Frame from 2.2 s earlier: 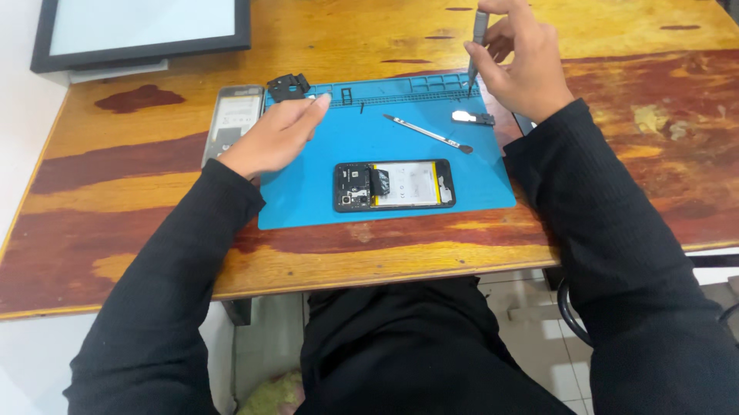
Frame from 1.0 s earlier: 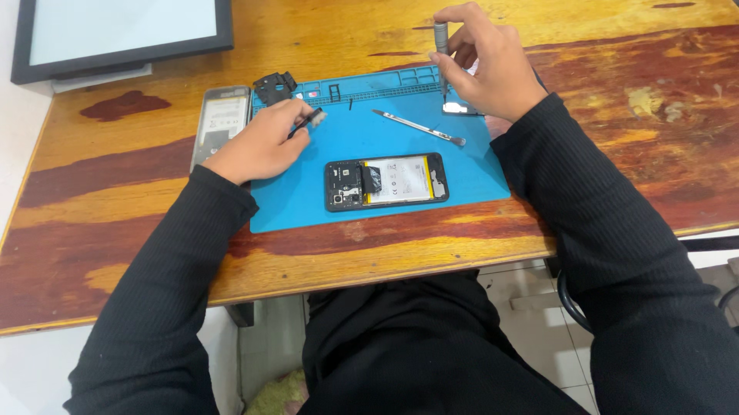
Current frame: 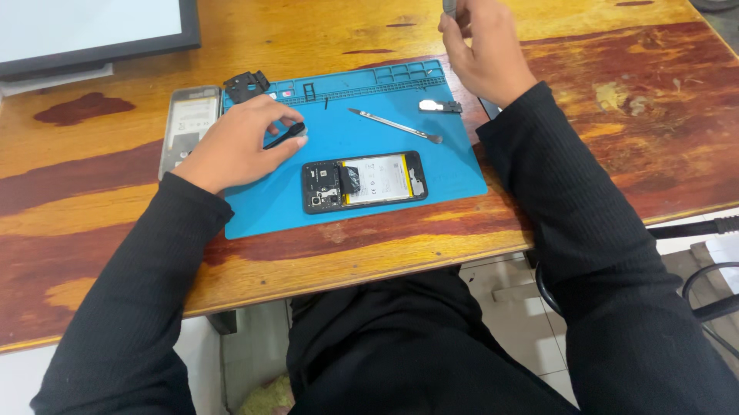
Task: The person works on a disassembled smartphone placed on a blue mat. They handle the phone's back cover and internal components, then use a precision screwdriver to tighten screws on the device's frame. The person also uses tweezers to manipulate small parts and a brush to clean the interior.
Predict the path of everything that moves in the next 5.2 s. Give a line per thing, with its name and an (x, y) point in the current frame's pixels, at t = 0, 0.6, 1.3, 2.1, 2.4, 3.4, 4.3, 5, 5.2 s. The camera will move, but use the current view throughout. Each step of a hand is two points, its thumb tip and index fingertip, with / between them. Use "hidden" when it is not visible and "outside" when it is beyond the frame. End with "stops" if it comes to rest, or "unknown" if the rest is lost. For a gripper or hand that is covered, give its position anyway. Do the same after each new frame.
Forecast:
gray precision screwdriver: (449, 9) (425, 56) (424, 46) (433, 50) (428, 49) (398, 60) (393, 67) (397, 58) (371, 73)
left hand: (302, 144)/(297, 122) (301, 145)/(296, 122) (302, 142)/(296, 121) (328, 145)/(320, 134) (326, 147)/(321, 136) (324, 142)/(317, 134) (312, 129)/(311, 126) (321, 143)/(316, 128) (338, 146)/(328, 105)
right hand: (449, 24)/(447, 16) (425, 95)/(424, 88) (414, 90)/(411, 87) (426, 94)/(426, 82) (424, 90)/(425, 83) (391, 105)/(394, 95) (391, 114)/(394, 104) (385, 105)/(387, 97) (354, 117)/(354, 115)

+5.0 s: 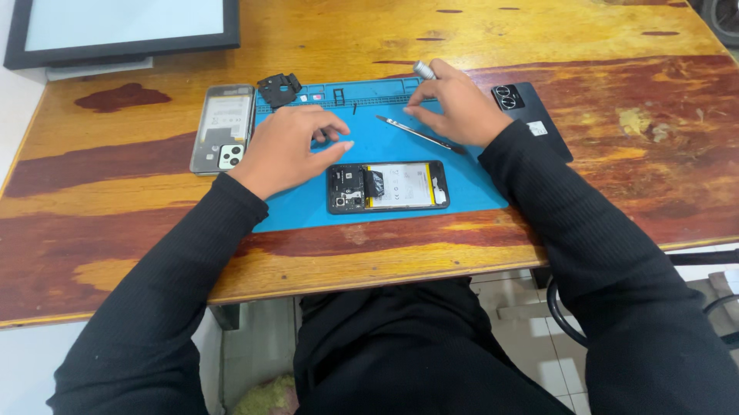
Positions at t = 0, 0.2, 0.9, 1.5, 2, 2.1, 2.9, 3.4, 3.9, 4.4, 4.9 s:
gray precision screwdriver: (425, 71) (401, 83) (384, 96) (419, 93) (406, 122) (407, 122) (406, 124) (407, 125) (408, 125) (435, 95) (460, 110)
left hand: (348, 147)/(344, 133) (365, 151)/(359, 111) (337, 111)/(331, 110) (328, 101)/(330, 129) (351, 119)/(356, 154) (350, 119)/(355, 153) (348, 117)/(353, 152) (348, 118)/(353, 153) (354, 122)/(355, 148) (372, 118)/(387, 136) (428, 157)/(436, 163)
right hand: (410, 115)/(412, 107) (381, 125)/(380, 123) (377, 126)/(353, 109) (405, 101)/(444, 64) (393, 128)/(434, 98) (394, 128)/(433, 98) (391, 130)/(433, 103) (391, 130)/(433, 106) (394, 127)/(433, 104) (417, 96)/(457, 64) (443, 117)/(459, 83)

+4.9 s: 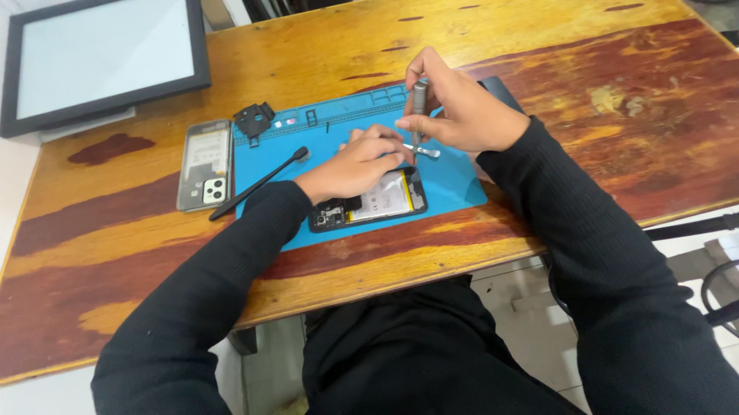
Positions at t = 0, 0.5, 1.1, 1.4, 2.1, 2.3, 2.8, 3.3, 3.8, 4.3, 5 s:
gray precision screwdriver: (419, 113) (416, 124) (411, 143) (410, 126) (407, 134) (408, 134) (411, 135) (414, 136) (414, 137) (419, 140) (407, 144)
left hand: (400, 162)/(411, 166) (401, 162)/(410, 165) (301, 116)/(301, 111) (346, 119)/(340, 112) (379, 128)/(369, 130) (373, 120)/(367, 120) (377, 132)/(378, 127) (373, 123)/(375, 111) (375, 126)/(368, 125) (363, 114)/(358, 112) (387, 169)/(367, 159)
right hand: (404, 122)/(413, 87) (399, 133)/(409, 109) (389, 113)/(390, 117) (397, 131)/(410, 121) (394, 146)/(399, 125) (404, 148)/(393, 125) (401, 144)/(401, 124) (403, 145)/(407, 127) (409, 144)/(414, 133) (391, 142)/(410, 139) (375, 128)/(395, 140)

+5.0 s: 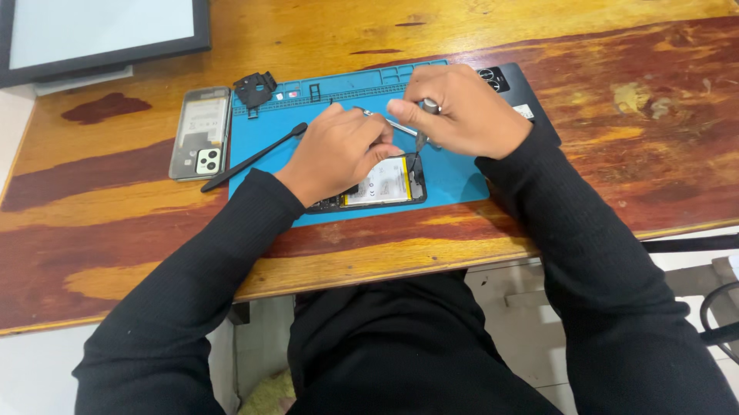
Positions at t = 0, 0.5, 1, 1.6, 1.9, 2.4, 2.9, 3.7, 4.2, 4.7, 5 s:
gray precision screwdriver: (424, 129) (427, 123) (428, 122) (423, 103) (422, 105) (422, 104) (440, 111) (432, 152) (432, 151) (431, 153) (431, 158)
left hand: (400, 154)/(379, 142) (400, 158)/(381, 149) (389, 144)/(386, 143) (371, 104)/(378, 129) (371, 106)/(377, 130) (375, 109)/(378, 131) (403, 153)/(402, 152) (415, 230)/(417, 198) (413, 227)/(415, 198) (414, 227)/(416, 199) (413, 226)/(417, 193)
right hand: (391, 110)/(411, 124) (396, 93)/(444, 116) (394, 106)/(436, 119) (403, 81)/(419, 97) (403, 81)/(416, 96) (402, 81)/(415, 96) (417, 77)/(440, 100) (399, 145)/(426, 150) (398, 146)/(424, 148) (398, 149)/(424, 150) (395, 164)/(407, 170)

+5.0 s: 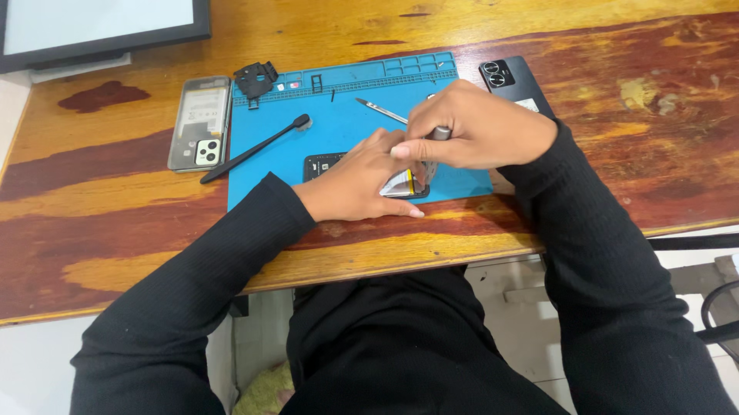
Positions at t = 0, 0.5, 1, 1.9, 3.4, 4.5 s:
gray precision screwdriver: (435, 152) (434, 154) (435, 153) (429, 148) (450, 71) (422, 87)
left hand: (416, 221)/(420, 188) (416, 219)/(419, 183) (382, 190)/(380, 134) (335, 131)/(318, 105) (342, 197)/(343, 141) (374, 127)/(366, 100)
right hand: (399, 157)/(411, 163) (400, 158)/(419, 168) (396, 169)/(409, 164) (391, 160)/(432, 159) (440, 80)/(442, 73) (397, 99)/(397, 101)

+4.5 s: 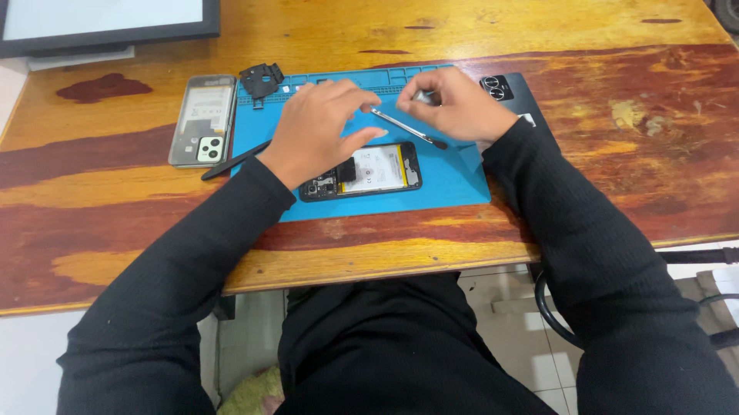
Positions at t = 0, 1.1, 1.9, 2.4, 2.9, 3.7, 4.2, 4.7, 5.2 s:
gray precision screwdriver: (427, 98) (431, 110) (440, 67) (425, 73) (418, 79) (420, 80) (423, 79) (427, 85) (417, 102)
left hand: (380, 133)/(374, 106) (375, 119)/(361, 117) (373, 110)/(376, 110) (362, 96)/(365, 117) (364, 96)/(368, 119) (365, 95)/(368, 117) (366, 96)/(371, 113) (387, 131)/(388, 126) (394, 171)/(400, 144)
right hand: (402, 108)/(402, 110) (405, 90)/(420, 90) (413, 69)/(430, 53) (410, 78)/(434, 45) (403, 84)/(424, 50) (406, 84)/(427, 55) (407, 82)/(429, 52) (406, 85)/(423, 64) (400, 107)/(410, 85)

